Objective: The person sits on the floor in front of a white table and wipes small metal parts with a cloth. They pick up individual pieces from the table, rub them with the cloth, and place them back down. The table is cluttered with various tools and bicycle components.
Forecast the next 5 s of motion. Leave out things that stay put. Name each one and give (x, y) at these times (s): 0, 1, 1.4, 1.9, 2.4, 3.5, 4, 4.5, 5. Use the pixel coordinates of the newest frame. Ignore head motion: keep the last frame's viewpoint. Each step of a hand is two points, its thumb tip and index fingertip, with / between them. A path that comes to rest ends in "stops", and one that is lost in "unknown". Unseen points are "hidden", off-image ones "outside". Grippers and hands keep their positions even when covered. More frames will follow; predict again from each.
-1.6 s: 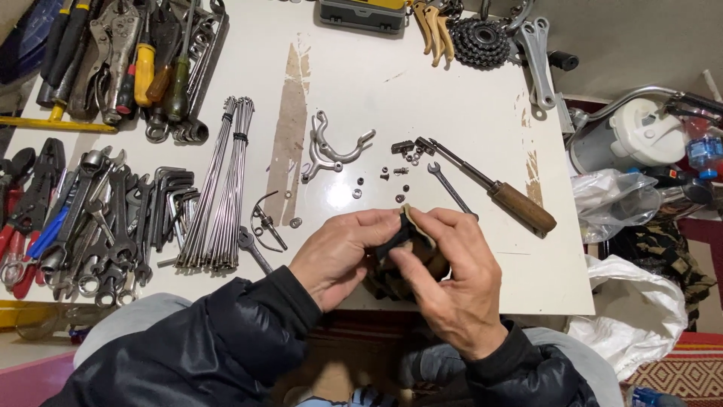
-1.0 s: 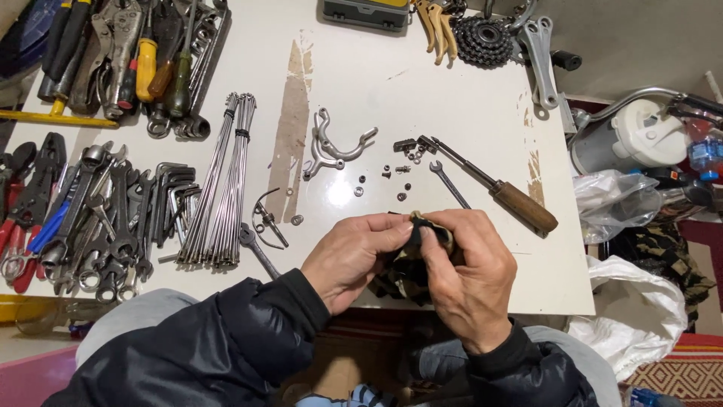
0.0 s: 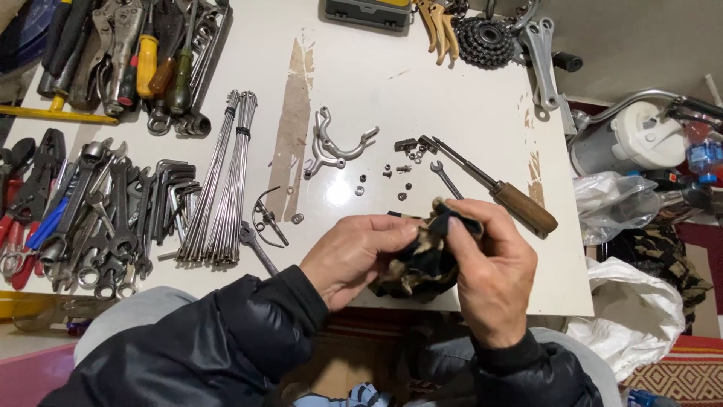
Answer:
left hand: (415, 229)/(430, 228) (416, 226)/(431, 226) (415, 236)/(432, 227) (416, 236)/(428, 235) (415, 239)/(428, 237) (417, 233)/(427, 232) (397, 222)/(408, 224) (406, 225)/(416, 229) (395, 223)/(405, 225)
right hand: (451, 223)/(449, 206) (439, 233)/(440, 217) (440, 227)/(440, 214) (442, 224)/(442, 214) (444, 226)/(446, 216) (434, 236)/(433, 221) (441, 231)/(440, 215) (446, 222)/(446, 206) (458, 216)/(462, 199)

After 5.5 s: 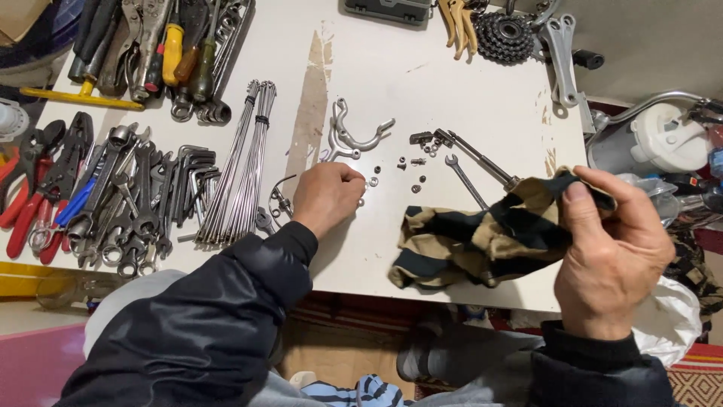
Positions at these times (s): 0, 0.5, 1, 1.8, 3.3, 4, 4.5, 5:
camouflage cloth: (488, 237) (464, 251) (463, 248) (489, 243) (517, 245) (512, 250) (505, 251) (500, 253)
silver washer: (360, 202) (368, 190) (369, 190) (371, 189) hidden hidden hidden hidden
left hand: (353, 184)/(364, 194) (356, 181)/(361, 180) (420, 191)/(410, 183) (403, 260)/(424, 254) (410, 162)/(410, 158) (417, 154)/(415, 166) (429, 157)/(428, 147) (413, 186)/(409, 184)
right hand: (572, 183)/(581, 167) (476, 237)/(481, 207) (497, 242)/(483, 226) (561, 224)/(555, 213) (577, 222)/(563, 210) (559, 227)/(542, 221) (555, 231)/(536, 223) (546, 237)/(528, 230)

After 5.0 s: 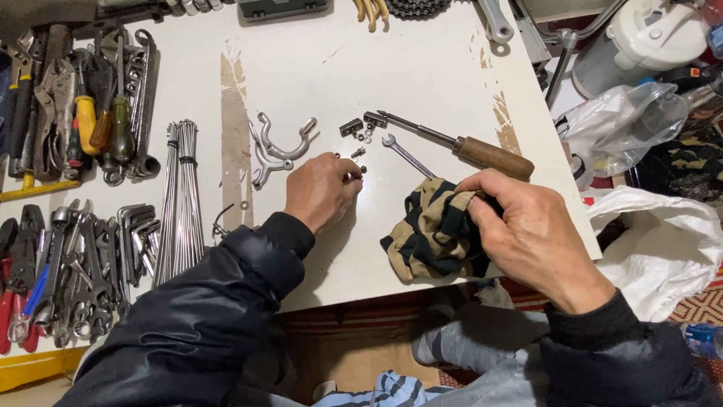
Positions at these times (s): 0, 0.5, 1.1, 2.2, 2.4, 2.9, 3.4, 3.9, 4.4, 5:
left hand: (356, 179)/(354, 177) (348, 182)/(347, 186) (360, 176)/(361, 173) (325, 165)/(330, 158) (329, 161)/(331, 157) (342, 164)/(334, 157) (330, 161)/(338, 162) (350, 161)/(347, 161) (345, 162)/(339, 160) (331, 164)/(328, 162)
right hand: (475, 201)/(459, 198) (469, 202)/(456, 199) (465, 208)/(451, 202) (452, 214)/(443, 206) (450, 215)/(441, 206) (452, 214)/(442, 206) (453, 215)/(440, 205) (455, 214)/(442, 205) (456, 213)/(445, 205) (466, 226)/(446, 218)

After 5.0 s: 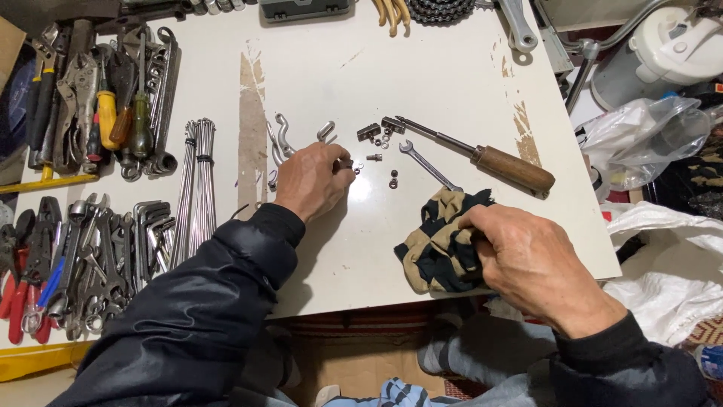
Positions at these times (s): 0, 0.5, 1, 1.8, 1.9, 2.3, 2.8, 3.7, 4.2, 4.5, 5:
camouflage cloth: (442, 242) (443, 241) (440, 238) (434, 276) (429, 277) (441, 276) (441, 270) (435, 258) (431, 246) (426, 249) (445, 286)
left hand: (346, 169)/(343, 167) (347, 159)/(348, 161) (423, 236)/(423, 234) (425, 254)/(430, 262) (428, 249)/(421, 279) (427, 246)/(430, 249) (429, 250)/(430, 261) (404, 230)/(420, 224) (406, 219)/(411, 222) (422, 232)/(425, 236) (417, 245)/(416, 258)
right hand: (484, 239)/(463, 229) (486, 232)/(476, 221) (452, 224)/(442, 218) (447, 267)/(439, 254) (444, 270)/(437, 254) (450, 249)/(448, 234) (453, 252)/(446, 247) (472, 240)/(468, 221) (463, 243)/(466, 221) (453, 255)/(446, 231) (454, 258)/(442, 247)

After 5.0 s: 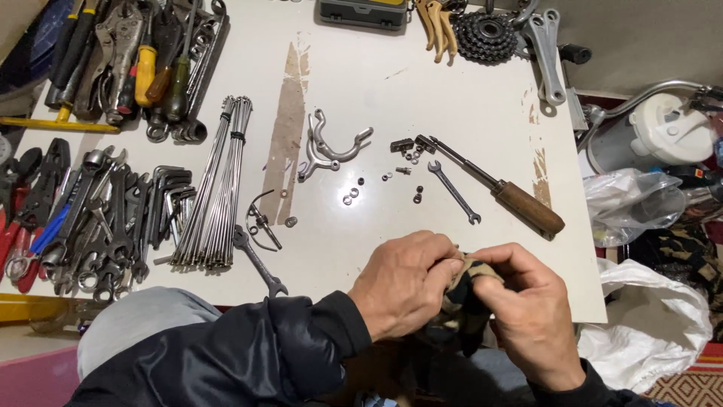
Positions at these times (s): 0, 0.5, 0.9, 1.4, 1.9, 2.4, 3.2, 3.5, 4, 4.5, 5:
camouflage cloth: (465, 303) (459, 306) (443, 300) (451, 302) (465, 294) (453, 291) (511, 262) (510, 259) (511, 256) (513, 264) (511, 258)
small dark nut: (389, 174) (389, 174) (389, 174) (389, 174) (389, 174) (389, 174) (389, 174) (389, 174) (389, 174) (413, 192) (444, 215)
left hand: (455, 259)/(448, 271) (448, 271)/(449, 275) (445, 276)/(434, 283) (461, 257)/(453, 274) (454, 258)/(454, 271) (453, 271)/(443, 280) (370, 166)/(363, 176) (369, 163)/(365, 176) (361, 166)/(368, 161) (382, 174)/(373, 188) (433, 203)/(434, 204)
right hand: (478, 278)/(468, 266) (471, 279)/(475, 280) (469, 296)/(463, 275) (481, 273)/(470, 256) (483, 269)/(473, 257) (481, 284)/(468, 267) (569, 253)/(570, 225) (565, 251)/(564, 224) (568, 251)/(571, 222) (526, 262)/(530, 226) (571, 259)/(551, 231)

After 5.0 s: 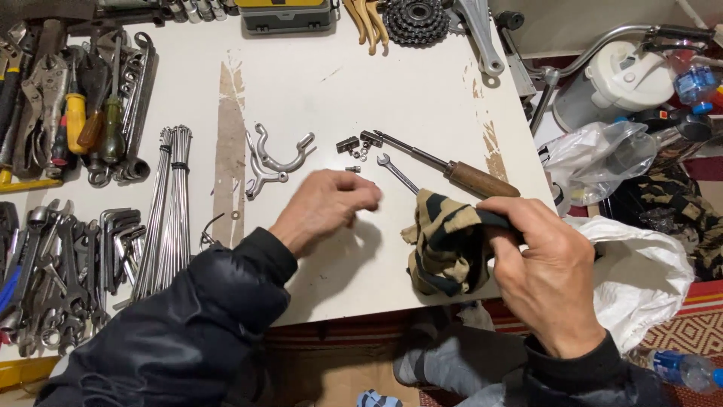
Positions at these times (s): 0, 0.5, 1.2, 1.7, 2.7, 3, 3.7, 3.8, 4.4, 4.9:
camouflage cloth: (450, 242) (432, 254) (425, 258) (426, 258) (413, 249) (412, 249) (424, 255) (416, 254) (419, 249) (419, 248)
small dark nut: (380, 211) (416, 236) hidden hidden hidden hidden hidden hidden hidden hidden
left hand: (375, 199)/(378, 200) (412, 228)/(410, 243) (412, 242)/(417, 243) (415, 235)/(424, 247) (406, 243)/(402, 248) (406, 244)/(404, 250) (410, 233)/(418, 238) (410, 237)/(407, 242) (417, 250)/(419, 258) (414, 240)/(422, 247)
right hand: (506, 233)/(482, 208) (454, 232)/(446, 218) (429, 249)/(421, 234) (435, 243)/(428, 226) (427, 246)/(417, 230) (429, 246)/(416, 229) (440, 236)/(443, 220) (432, 250)/(425, 231) (433, 243)/(433, 231) (430, 239)/(433, 224)

